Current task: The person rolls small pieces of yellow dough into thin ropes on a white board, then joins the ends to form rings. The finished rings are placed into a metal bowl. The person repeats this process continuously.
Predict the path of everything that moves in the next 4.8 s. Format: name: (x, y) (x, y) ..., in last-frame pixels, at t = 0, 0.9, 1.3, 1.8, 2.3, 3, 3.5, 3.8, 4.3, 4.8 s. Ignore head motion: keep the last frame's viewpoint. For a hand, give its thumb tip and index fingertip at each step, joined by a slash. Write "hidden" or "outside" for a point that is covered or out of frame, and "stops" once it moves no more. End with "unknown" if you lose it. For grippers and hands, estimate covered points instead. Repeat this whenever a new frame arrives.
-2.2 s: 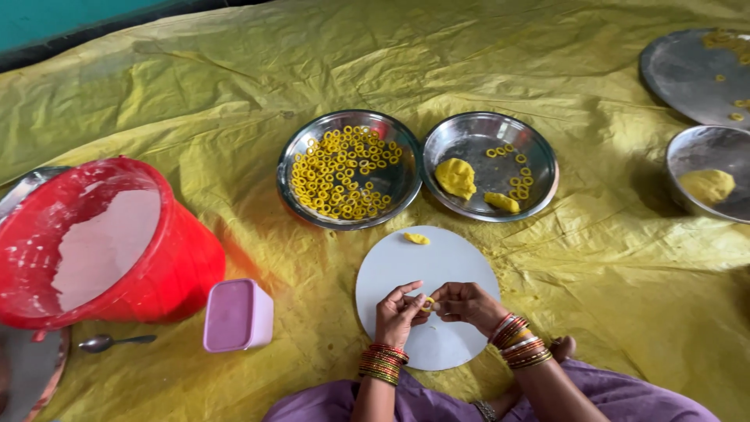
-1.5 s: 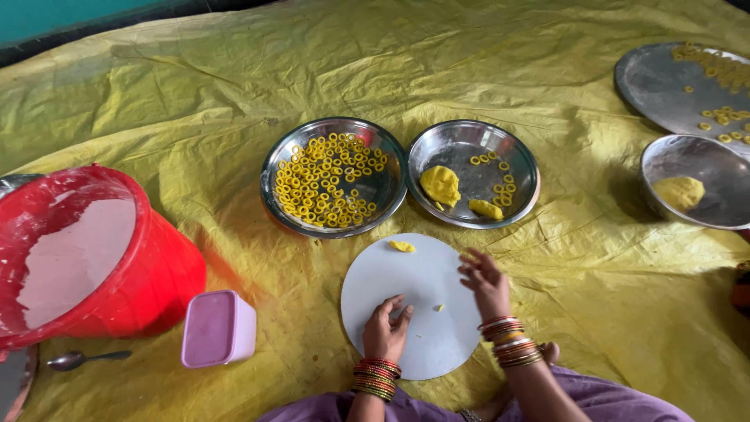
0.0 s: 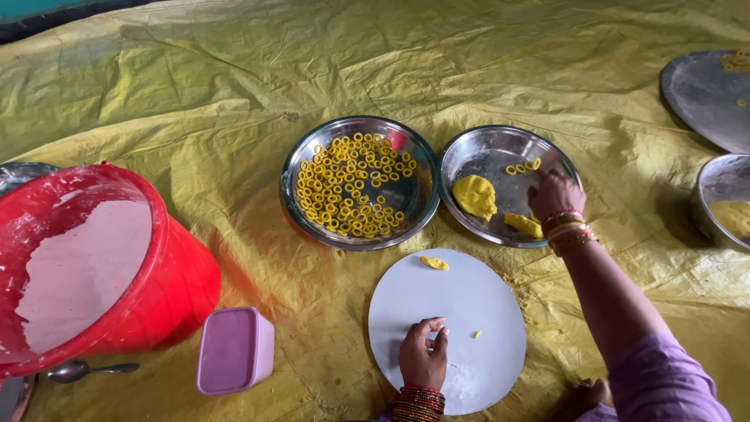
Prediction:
small piece of yellow dough: (435, 263) (479, 335) hidden hidden hidden hidden hidden (444, 338) (452, 348) (461, 359)
left hand: (445, 330)/(442, 322) (425, 321)/(423, 311) (418, 328)/(417, 317) (404, 360)/(392, 339) (395, 336)/(369, 306) (392, 340)/(370, 316) (392, 340)/(366, 311) stops
right hand: (530, 187)/(534, 174) (496, 334)/(480, 325) (473, 363)/(460, 357) (442, 390)/(479, 343) (439, 370)/(478, 325) (427, 308)/(469, 276) (445, 254)/(488, 230) (416, 370)/(450, 324) (437, 267)/(480, 239) (400, 376)/(425, 323)

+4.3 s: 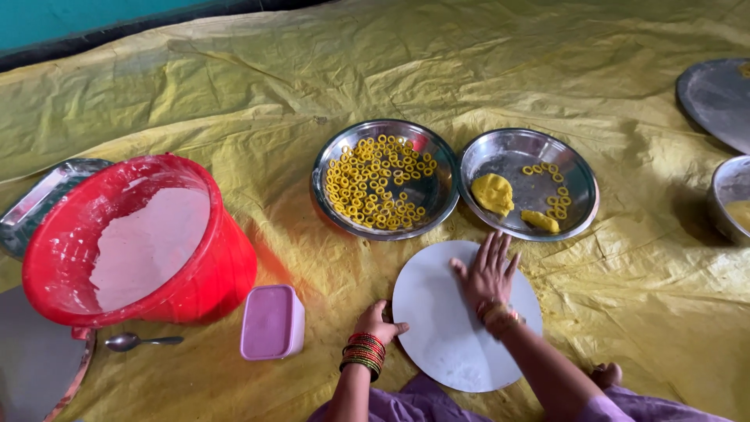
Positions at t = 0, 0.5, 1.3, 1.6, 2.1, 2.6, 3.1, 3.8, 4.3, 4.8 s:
small piece of yellow dough: (468, 328) (477, 337) (476, 326) (476, 322) (475, 282) (468, 314) (461, 347) (456, 302) (455, 318) (453, 336)
right hand: (452, 257)/(493, 232) (418, 356)/(441, 307) (442, 272)/(472, 239) (424, 303)/(456, 266) (463, 252)/(498, 221) (452, 277)/(487, 244) (403, 374)/(431, 322) (422, 317)/(452, 277) (420, 343)/(446, 301) (407, 351)/(437, 306)

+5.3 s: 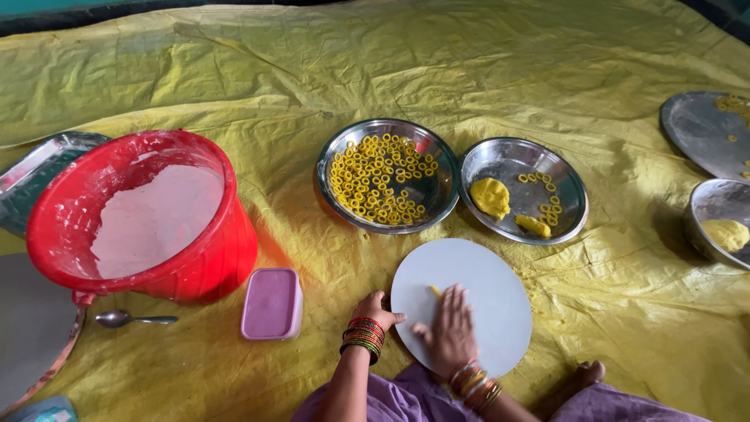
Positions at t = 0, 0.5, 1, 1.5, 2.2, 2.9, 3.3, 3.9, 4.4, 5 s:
small piece of yellow dough: (451, 306) (479, 289) (469, 296) (466, 290) (463, 295) (478, 300) (473, 289) (468, 319) (465, 297) (465, 299)
left hand: (405, 317)/(379, 291) (407, 316)/(382, 290) (406, 317)/(382, 291) (404, 318)/(382, 294) (386, 289)/(379, 287) stops
right hand: (416, 324)/(451, 288) (476, 272)/(516, 253) (428, 284)/(464, 256) (425, 279)/(458, 250) (442, 289)/(477, 260) (491, 293)/(509, 276) (481, 293)/(482, 287) (496, 318)/(508, 295) (405, 305)/(429, 263) (409, 306)/(434, 267)

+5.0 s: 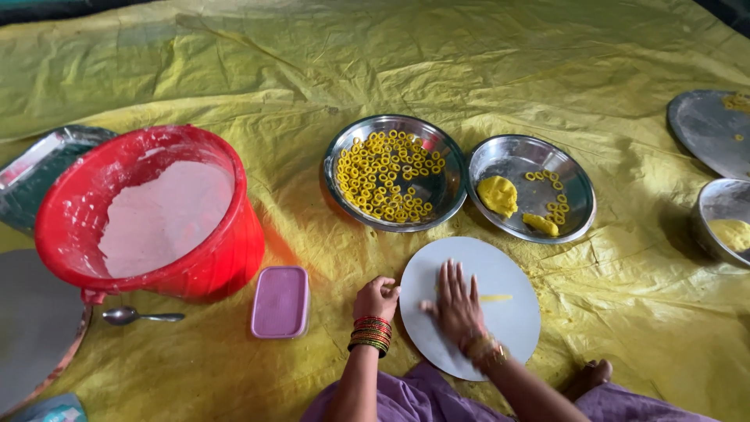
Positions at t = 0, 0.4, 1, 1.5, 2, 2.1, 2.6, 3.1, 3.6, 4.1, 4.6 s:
small piece of yellow dough: (477, 298) (477, 322) (484, 301) (484, 280) (492, 301) (491, 301) (481, 313) stops
left hand: (399, 288)/(391, 283) (400, 285)/(394, 281) (402, 286)/(395, 281) (402, 288)/(395, 283) (399, 292)/(394, 283) (395, 297)/(390, 279) (419, 381)/(411, 356) outside outside outside outside
right hand: (420, 303)/(446, 265) (432, 349)/(449, 306) (465, 317)/(495, 284) (467, 276)/(498, 249) (474, 321)/(505, 289) (474, 314)/(504, 281) (494, 338)/(515, 315) (510, 332)/(519, 314) (521, 326)/(526, 311) (533, 322)/(536, 309) (558, 324)/(552, 321)

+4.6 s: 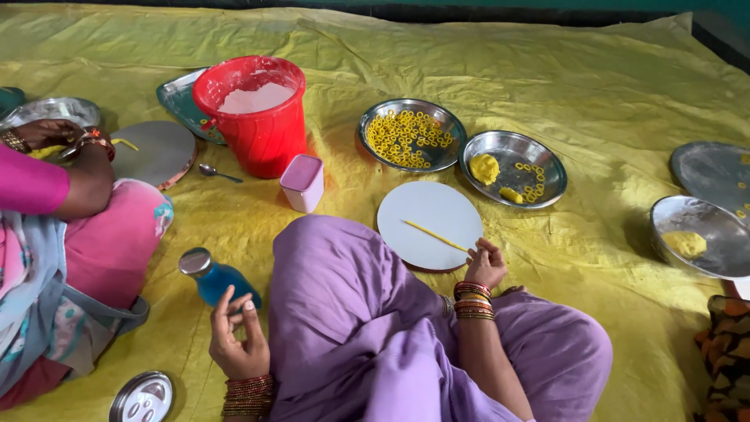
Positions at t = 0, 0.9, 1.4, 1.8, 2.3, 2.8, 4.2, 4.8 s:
small piece of yellow dough: (437, 236) (437, 236) (437, 236) (434, 219) (437, 220) (434, 225) stops
left hand: (248, 302)/(231, 286) (360, 186)/(360, 169) (341, 285)/(340, 272) (341, 232)/(333, 228) (410, 225)/(410, 212) (400, 227)/(399, 223) (400, 247)/(402, 218) (444, 227)/(445, 217)
right hand: (484, 245)/(480, 241) (474, 226)/(479, 226) (463, 234)/(466, 225) (452, 237)/(458, 231) (466, 223)/(462, 214) (466, 220)/(462, 214) (468, 230)/(460, 226) (472, 213)/(468, 208)

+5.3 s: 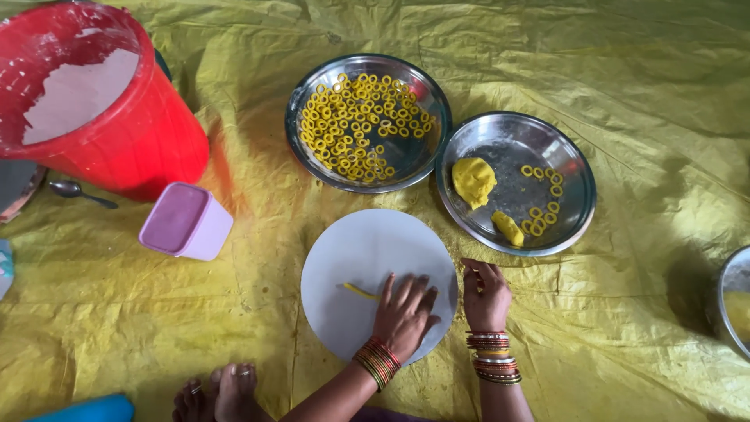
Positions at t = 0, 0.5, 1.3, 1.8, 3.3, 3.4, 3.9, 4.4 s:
small piece of yellow dough: (384, 298) (398, 291) (394, 275) (392, 288) (388, 300) (390, 293) (387, 297) (389, 279)
left hand: (442, 318)/(434, 292) (466, 336)/(436, 274) (408, 279)/(377, 227) (376, 302)/(347, 266) (405, 342)/(359, 290) (405, 329)/(362, 277) (401, 339)/(360, 288) (403, 304)/(364, 258)

